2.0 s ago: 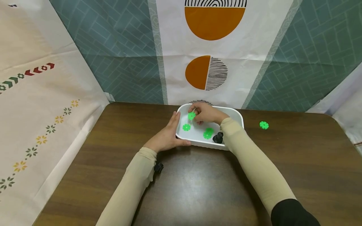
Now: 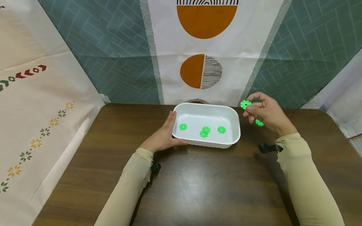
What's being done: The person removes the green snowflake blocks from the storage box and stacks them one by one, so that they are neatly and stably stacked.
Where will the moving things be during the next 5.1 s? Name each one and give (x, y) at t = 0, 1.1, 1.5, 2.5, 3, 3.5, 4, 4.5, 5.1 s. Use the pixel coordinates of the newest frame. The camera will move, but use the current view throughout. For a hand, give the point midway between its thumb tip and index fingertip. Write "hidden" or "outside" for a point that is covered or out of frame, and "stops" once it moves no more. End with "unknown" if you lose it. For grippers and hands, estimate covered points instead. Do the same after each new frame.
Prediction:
green snowflake block: (245, 105) (261, 119) stops
right hand: (246, 105) (262, 118) (262, 119) (262, 119) (262, 120) (264, 118) (246, 100) (206, 98) (182, 120)

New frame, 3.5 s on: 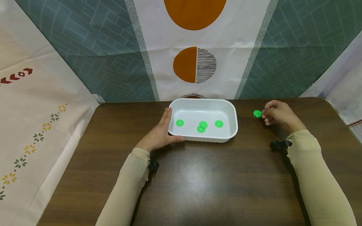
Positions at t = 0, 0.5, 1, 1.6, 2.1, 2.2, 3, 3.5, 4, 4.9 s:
green snowflake block: (180, 123) (180, 123) (180, 123) (180, 123) (178, 120) (178, 120) (187, 106) (205, 97) (218, 98) (242, 93)
right hand: (262, 110) (242, 93) (200, 93) (178, 117) (178, 120) (178, 120) (186, 108) (205, 100) (216, 100) (239, 92)

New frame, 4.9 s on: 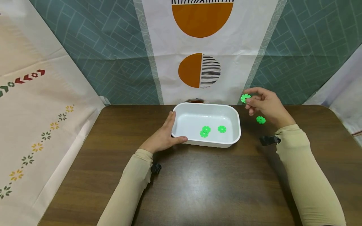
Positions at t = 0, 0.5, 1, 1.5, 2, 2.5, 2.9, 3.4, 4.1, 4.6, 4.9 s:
green snowflake block: (245, 99) (261, 105) (265, 112) (264, 118) (262, 119) stops
right hand: (243, 97) (261, 103) (267, 111) (266, 116) (264, 117) (263, 116) (262, 116) (261, 116) (262, 116) (265, 107) (259, 104)

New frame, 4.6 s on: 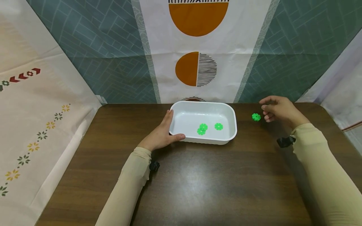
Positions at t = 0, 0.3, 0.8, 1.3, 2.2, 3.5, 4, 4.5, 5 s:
green snowflake block: (204, 127) (204, 127) (204, 127) (204, 127) (204, 127) (204, 122) (202, 120) (208, 96) (230, 85)
right hand: (260, 105) (254, 102) (237, 98) (214, 94) (197, 118) (203, 124) (202, 121) (204, 98) (227, 83)

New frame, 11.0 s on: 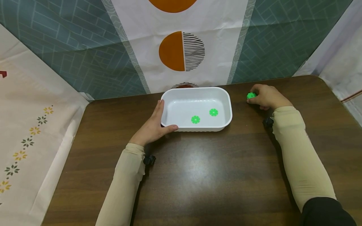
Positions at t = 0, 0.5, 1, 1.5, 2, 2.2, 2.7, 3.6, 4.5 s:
right hand: (248, 98) (250, 98) (249, 98) (251, 92) (242, 79) (230, 79) (208, 98) (215, 113) (212, 111)

